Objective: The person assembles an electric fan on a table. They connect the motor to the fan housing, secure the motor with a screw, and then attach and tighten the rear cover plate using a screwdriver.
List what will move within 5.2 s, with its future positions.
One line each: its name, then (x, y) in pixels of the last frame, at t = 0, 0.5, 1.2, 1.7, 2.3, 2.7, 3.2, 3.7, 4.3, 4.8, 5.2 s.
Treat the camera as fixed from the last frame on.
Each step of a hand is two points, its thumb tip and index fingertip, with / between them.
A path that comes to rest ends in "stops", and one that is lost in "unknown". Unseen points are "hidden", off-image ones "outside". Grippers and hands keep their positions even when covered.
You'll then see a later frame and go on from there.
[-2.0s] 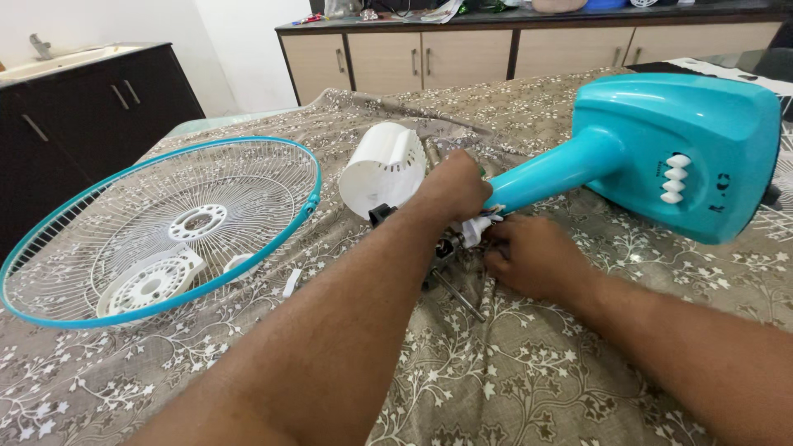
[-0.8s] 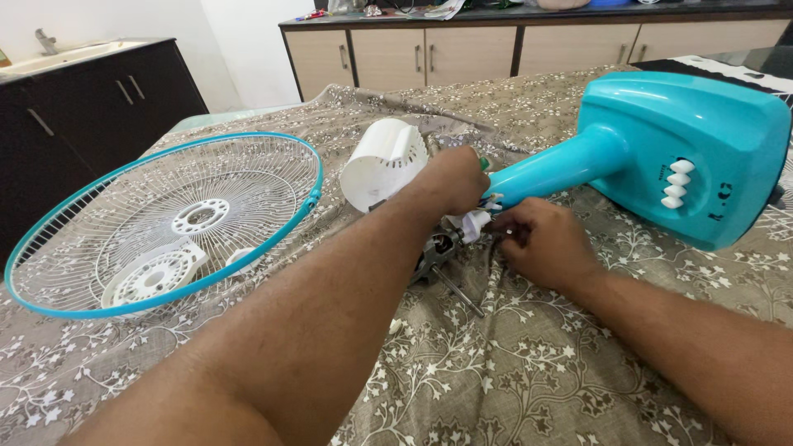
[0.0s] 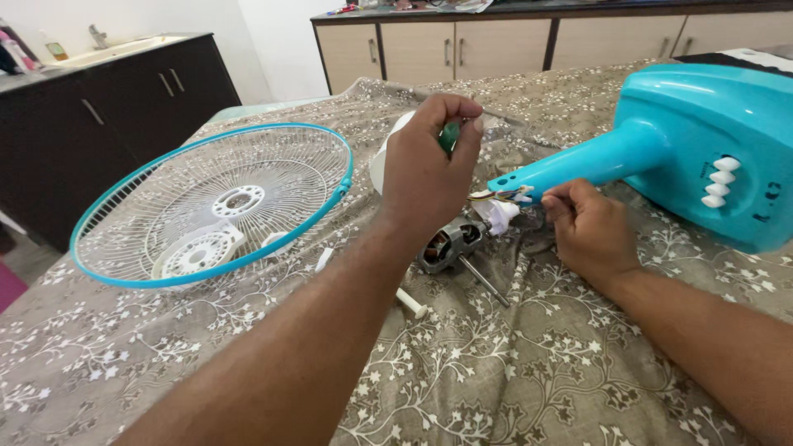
turquoise fan base with neck: (704, 149) (704, 149) (704, 149) (704, 149) (704, 149) (704, 149) (704, 149) (689, 148) (668, 136) (661, 139) (655, 144)
grey metal fan motor: (451, 242) (451, 242) (451, 242) (451, 242) (451, 242) (451, 242) (451, 242) (452, 224) stops
green screwdriver: (449, 136) (268, 284) (251, 332) (369, 356) (254, 325) (251, 327) (394, 256) (443, 250) stops
long metal bolt: hidden (296, 244) (276, 303) stops
left hand: (477, 126)/(469, 114) (302, 272)/(292, 266) (272, 332)/(267, 318) (397, 337)/(383, 312) (279, 308)/(271, 309) (276, 311)/(264, 314) (437, 259)/(387, 206) (470, 248)/(431, 200) (466, 250)/(428, 202) (465, 252)/(429, 205) (468, 249)/(433, 197)
right hand: (547, 200)/(555, 201) (535, 192)/(546, 187) (388, 343)/(376, 330) (392, 337)/(398, 323) (395, 338)/(405, 333) (396, 339)/(406, 336) (561, 190)/(560, 201) (574, 155)/(563, 169) (588, 140)/(582, 147) (570, 144)/(569, 148) (561, 176)/(560, 176)

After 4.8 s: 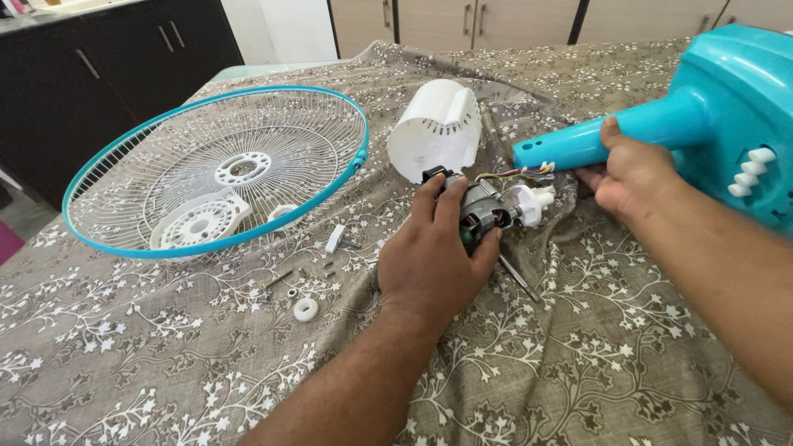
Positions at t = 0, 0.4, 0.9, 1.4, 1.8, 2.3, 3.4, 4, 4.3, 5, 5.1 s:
turquoise fan base with neck: (725, 120) (722, 125) (762, 127) (762, 127) (762, 127) (762, 127) (762, 127) (780, 132) stops
grey metal fan motor: (478, 208) (485, 208) (497, 212) (498, 212) (498, 212) (497, 208) (552, 199) (692, 250) (693, 308) (656, 299) (654, 295)
green screwdriver: (466, 234) (470, 236) (468, 240) (505, 217) (624, 266) (635, 221) (629, 217) (693, 198) (686, 197) stops
left hand: (493, 239)/(454, 185) (497, 237)/(460, 175) (494, 240)/(462, 175) (534, 186)/(563, 190) (694, 255)/(656, 224) (519, 204)/(455, 219) (562, 236)/(494, 167) (589, 291)/(664, 220) (605, 324)/(668, 303) (573, 327)/(601, 240) (562, 319)/(602, 244)
right hand: (609, 121)/(606, 126) (598, 157)/(595, 157) (571, 257)/(587, 244) (602, 255)/(594, 243) (576, 290)/(578, 275) (603, 234)/(600, 243) (602, 229)/(599, 245) (648, 205)/(626, 213) (661, 200)/(629, 219) (663, 199)/(626, 213) (660, 199)/(625, 214)

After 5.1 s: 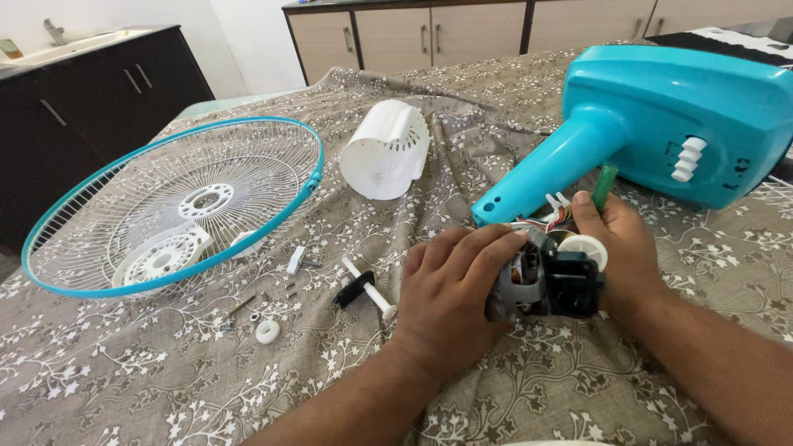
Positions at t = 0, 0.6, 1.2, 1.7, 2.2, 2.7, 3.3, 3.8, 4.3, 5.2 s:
turquoise fan base with neck: (657, 130) (657, 130) (657, 130) (657, 130) (660, 119) (666, 120) (736, 71) outside outside (749, 70)
grey metal fan motor: (543, 278) (504, 263) (502, 274) (499, 268) (502, 261) (505, 229) (482, 131) (475, 85) (457, 83) (481, 120)
green screwdriver: (603, 187) (586, 193) (585, 190) (633, 187) (714, 146) outside hidden hidden hidden outside
left hand: (500, 311)/(519, 238) (472, 291)/(492, 231) (485, 315)/(471, 232) (545, 285)/(426, 230) (532, 272)/(447, 235) (522, 242)/(454, 202) (502, 139)/(446, 116) (493, 91)/(432, 64) (472, 87)/(412, 59) (701, 229)/(645, 103)
right hand: (581, 194)/(556, 210) (566, 202)/(547, 217) (567, 201)/(553, 220) (583, 197)/(613, 206) (708, 147)/(744, 135) (683, 165)/(752, 118) (768, 85)/(764, 74) outside outside (740, 112)/outside

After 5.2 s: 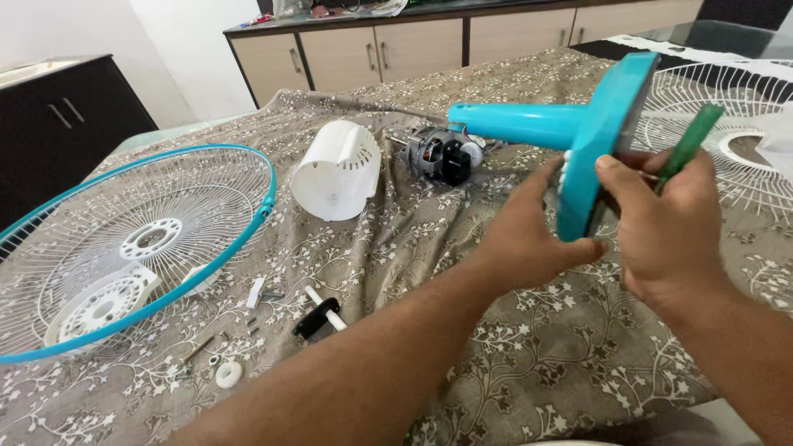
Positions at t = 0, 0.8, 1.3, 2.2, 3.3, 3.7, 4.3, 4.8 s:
turquoise fan base with neck: (595, 139) (555, 164) (496, 164) (519, 217) (514, 219) (545, 211) stops
green screwdriver: (688, 146) (616, 216) (616, 206) (683, 180) (413, 200) (438, 195) (452, 186) (453, 186)
left hand: (597, 245)/(553, 158) (496, 176)/(473, 163) (410, 182)/(416, 163) (430, 217)/(418, 203) (409, 217)/(406, 203) (432, 209)/(428, 196) (443, 204)/(451, 213) (446, 201)/(444, 203)
right hand: (608, 163)/(643, 159) (577, 224)/(589, 237) (571, 225)/(595, 230) (669, 203)/(671, 204) (481, 165)/(503, 129) (511, 164)/(519, 133) (486, 193)/(501, 141) (484, 197)/(501, 142)

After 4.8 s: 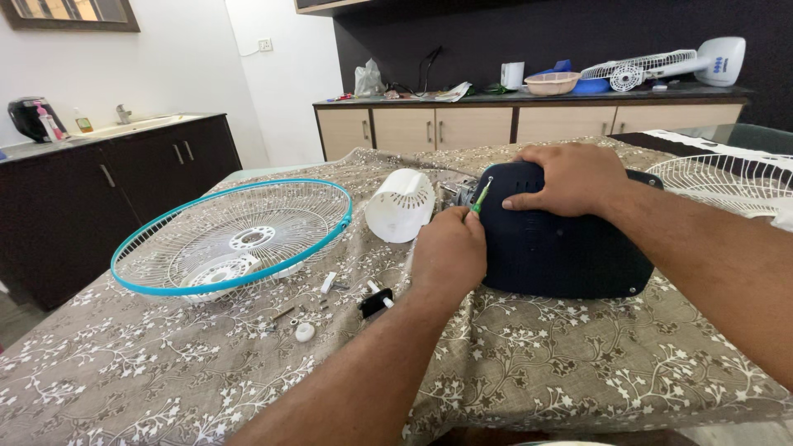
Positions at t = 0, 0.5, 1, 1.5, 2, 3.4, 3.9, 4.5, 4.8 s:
turquoise fan base with neck: (564, 232) (566, 234) (567, 233) (572, 240) (579, 212) (613, 211) (610, 202) stops
green screwdriver: (481, 198) (484, 194) (488, 190) (487, 189) (490, 213) (597, 222) (573, 224) (576, 223) (576, 218)
left hand: (474, 211)/(471, 214) (474, 201)/(470, 205) (483, 203)/(496, 212) (491, 204)/(485, 193) (495, 211)/(488, 219) (546, 214)/(523, 157) (539, 234)/(529, 172) stops
right hand: (506, 213)/(523, 167) (508, 213)/(524, 167) (508, 214)/(523, 169) (514, 183)/(528, 164) (494, 200)/(494, 223) (610, 213)/(583, 234) (580, 213)/(554, 221) (573, 216)/(552, 214) (575, 203)/(556, 208)

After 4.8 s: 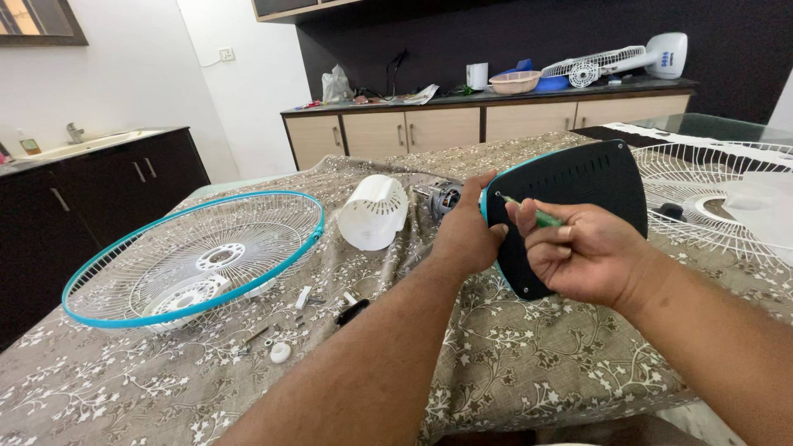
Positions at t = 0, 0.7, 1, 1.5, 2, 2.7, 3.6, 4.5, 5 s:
turquoise fan base with neck: (567, 196) (558, 221) (554, 226) (546, 228) (540, 230) (545, 227) (541, 228) (544, 227) (551, 227)
green screwdriver: (538, 216) (554, 219) (528, 201) (539, 199) (550, 173) (542, 172) (532, 173) (533, 175) (552, 172)
right hand: (536, 201)/(518, 207) (531, 209)/(537, 216) (532, 206)/(550, 217) (538, 209)/(544, 194) (528, 181)/(540, 170) (545, 158)/(560, 134) (528, 166)/(541, 147) (541, 164)/(548, 142) (574, 160)/(574, 128)

